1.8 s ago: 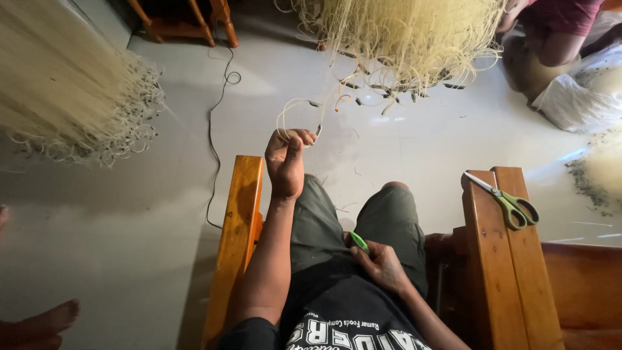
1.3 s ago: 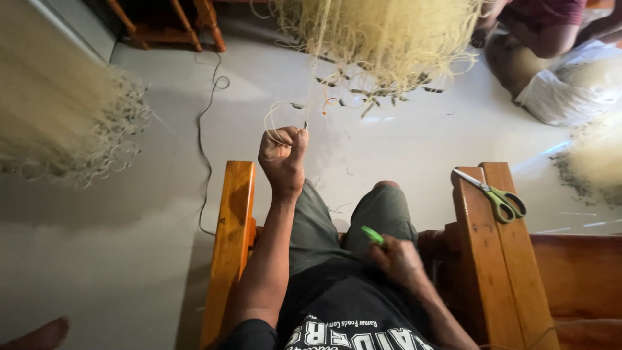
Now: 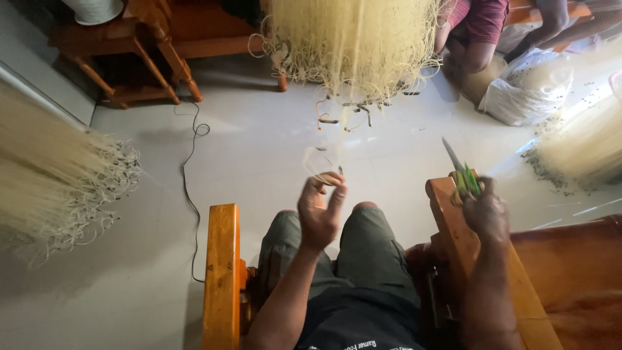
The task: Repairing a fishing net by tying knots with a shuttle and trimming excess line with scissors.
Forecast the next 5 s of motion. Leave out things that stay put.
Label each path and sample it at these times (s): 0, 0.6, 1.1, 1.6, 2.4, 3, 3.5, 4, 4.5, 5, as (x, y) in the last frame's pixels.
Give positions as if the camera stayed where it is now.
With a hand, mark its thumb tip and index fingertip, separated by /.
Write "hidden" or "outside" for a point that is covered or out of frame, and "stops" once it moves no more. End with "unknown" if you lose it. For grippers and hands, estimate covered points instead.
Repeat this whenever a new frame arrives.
green-handled scissors: (462, 175) (403, 171) (410, 176) (413, 179) (422, 170) (484, 201) (489, 206) (580, 234) stops
green netting shuttle: (471, 182) (403, 177) (401, 185) (398, 187) (407, 182) (487, 195) (492, 193) (528, 194) (587, 197) (587, 176)
pale yellow fishing net with sinkers: (350, 51) (362, 55) (361, 60) (357, 58) (373, 55) (370, 53) (363, 43) (363, 41) (372, 25) (381, 30)
left hand: (341, 187)/(339, 187) (339, 184)/(333, 186) (359, 190)/(354, 189) (363, 192)/(358, 191) (359, 186)/(355, 188) (301, 170)/(296, 169) (300, 177)/(295, 172) (444, 207)/(441, 221) (293, 120)/(299, 112) (265, 178)/(270, 173)
right hand: (464, 193)/(476, 182) (396, 176)/(395, 157) (398, 181)/(395, 164) (395, 184)/(393, 165) (399, 178)/(399, 159) (475, 206)/(482, 204) (506, 217)/(491, 207) (477, 200)/(434, 179) (586, 165)/(558, 164) (572, 148)/(559, 152)

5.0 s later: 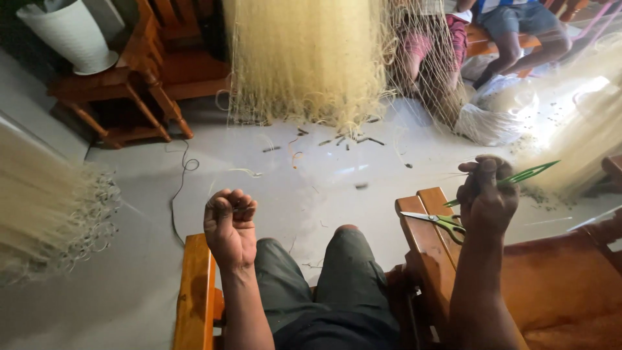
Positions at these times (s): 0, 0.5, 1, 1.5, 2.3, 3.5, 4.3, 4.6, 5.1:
green-handled scissors: (439, 222) (439, 222) (439, 222) (439, 222) (439, 222) (439, 222) (426, 217) (423, 217) (394, 178)
green netting shuttle: (505, 182) (472, 178) (380, 218) (495, 243) (450, 186) (432, 174) (446, 214) (450, 212) (427, 184)
pale yellow fishing net with sinkers: (311, 68) (313, 74) (305, 75) (293, 79) (303, 79) (306, 93) (286, 88) (280, 92) (286, 89)
left hand: (222, 200)/(227, 195) (190, 213)/(196, 205) (332, 216)/(341, 214) (291, 146)/(293, 136) (279, 209)/(260, 198) (299, 221)/(288, 198) (240, 223)/(234, 219) (223, 219)/(216, 216) (218, 218)/(213, 215)
right hand: (489, 158)/(480, 162) (450, 163)/(448, 163) (368, 212)/(348, 203) (460, 210)/(436, 200) (435, 170)/(413, 166) (409, 170)/(398, 172) (449, 234)/(443, 214) (457, 235)/(450, 213) (421, 196)/(424, 173)

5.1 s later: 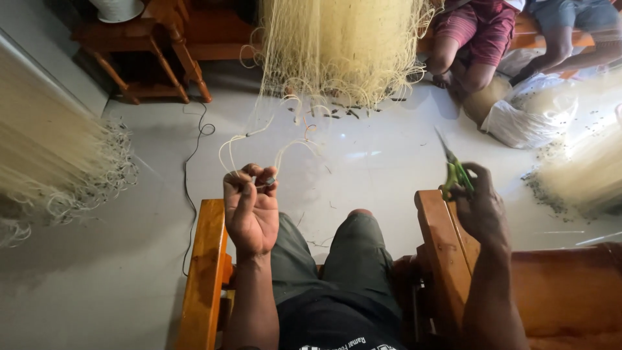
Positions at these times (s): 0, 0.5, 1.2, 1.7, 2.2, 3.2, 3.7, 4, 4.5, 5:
green-handled scissors: (454, 167) (405, 172) (389, 186) (390, 187) (393, 188) (454, 192) (451, 216) stops
green netting shuttle: (465, 179) (416, 194) (402, 205) (404, 207) (405, 208) (466, 188) (466, 207) (510, 170) (506, 207) (538, 229)
pale yellow fishing net with sinkers: (340, 56) (350, 64) (357, 68) (349, 66) (343, 61) (348, 60) (347, 65) (347, 66) (353, 67) (354, 70)
left hand: (251, 186)/(247, 182) (309, 195)/(300, 195) (316, 205)/(309, 205) (326, 210)/(317, 211) (331, 209)/(322, 210) (307, 192)/(298, 187) (382, 209)/(373, 200) (409, 217)/(396, 205) (437, 217)/(427, 208) (347, 200)/(334, 194)
right hand: (456, 190)/(463, 166) (390, 193)/(410, 157) (395, 187)/(393, 173) (400, 184)/(393, 173) (402, 186)/(396, 173) (468, 196)/(462, 186) (470, 225)/(463, 218) (501, 182)/(492, 184) (508, 206)/(502, 196) (610, 225)/(599, 210)

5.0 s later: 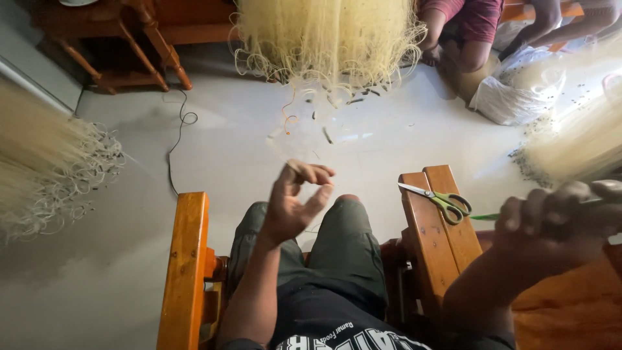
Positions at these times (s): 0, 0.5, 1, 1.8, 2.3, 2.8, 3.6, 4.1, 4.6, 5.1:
green netting shuttle: (525, 212) (526, 214) (534, 216) (414, 189) (414, 211) (424, 205) (414, 201) (411, 202) (409, 198) (397, 204)
pale yellow fishing net with sinkers: (328, 47) (326, 49) (319, 53) (317, 49) (314, 48) (318, 51) (323, 51) (322, 49) (324, 43) (330, 44)
left hand: (328, 189)/(314, 184) (306, 187)/(289, 182) (295, 185)/(279, 178) (358, 197)/(347, 192) (382, 200)/(367, 200) (373, 198)/(359, 200) (352, 193)/(338, 193) (354, 194)/(340, 195) (344, 191)/(331, 189) (351, 193)/(340, 195)
right hand: (599, 206)/(588, 191) (620, 218)/(597, 204) (617, 217)/(595, 235) (379, 209)/(394, 170) (392, 196)/(389, 196) (402, 192)/(398, 195) (396, 193)/(392, 194) (393, 192)/(390, 194) (392, 192)/(387, 191) (368, 207)/(373, 188)

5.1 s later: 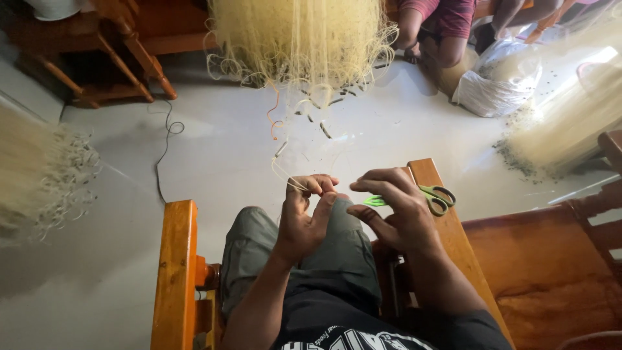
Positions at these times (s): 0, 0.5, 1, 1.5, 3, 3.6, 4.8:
green netting shuttle: (377, 201) (372, 204) (380, 198) (374, 199) (289, 175) (295, 179) (343, 153)
pale yellow fishing net with sinkers: (301, 49) (306, 25) (300, 24) (293, 21) (253, 65) (259, 70) (261, 55)
left hand: (333, 193)/(322, 196) (335, 201)/(322, 198) (289, 188)/(284, 185) (269, 191)/(263, 192) (260, 188)/(248, 201) (262, 190)/(251, 202) (271, 180)/(256, 187)
right hand: (349, 206)/(352, 187) (365, 199)/(351, 193) (361, 189)/(359, 186) (354, 194)/(353, 189) (262, 180)/(257, 180) (266, 184)/(261, 185) (384, 143)/(315, 131)

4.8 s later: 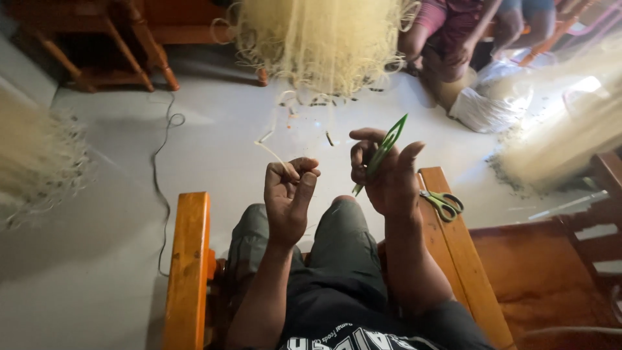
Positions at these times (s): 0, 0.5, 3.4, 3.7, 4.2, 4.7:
green netting shuttle: (382, 153) (400, 139) (404, 184) (344, 196) (355, 180) (355, 180)
pale yellow fishing net with sinkers: (316, 51) (322, 52) (320, 69) stops
left hand: (312, 174)/(296, 180) (350, 184)/(324, 181) (303, 179)/(288, 185) (307, 185)/(293, 192) (301, 185)/(291, 190) (302, 185)/(287, 191)
right hand: (427, 145)/(353, 130) (460, 139)/(367, 114) (378, 183)/(378, 175) (318, 190)/(316, 179) (317, 176)/(316, 173) (314, 179)/(314, 175)

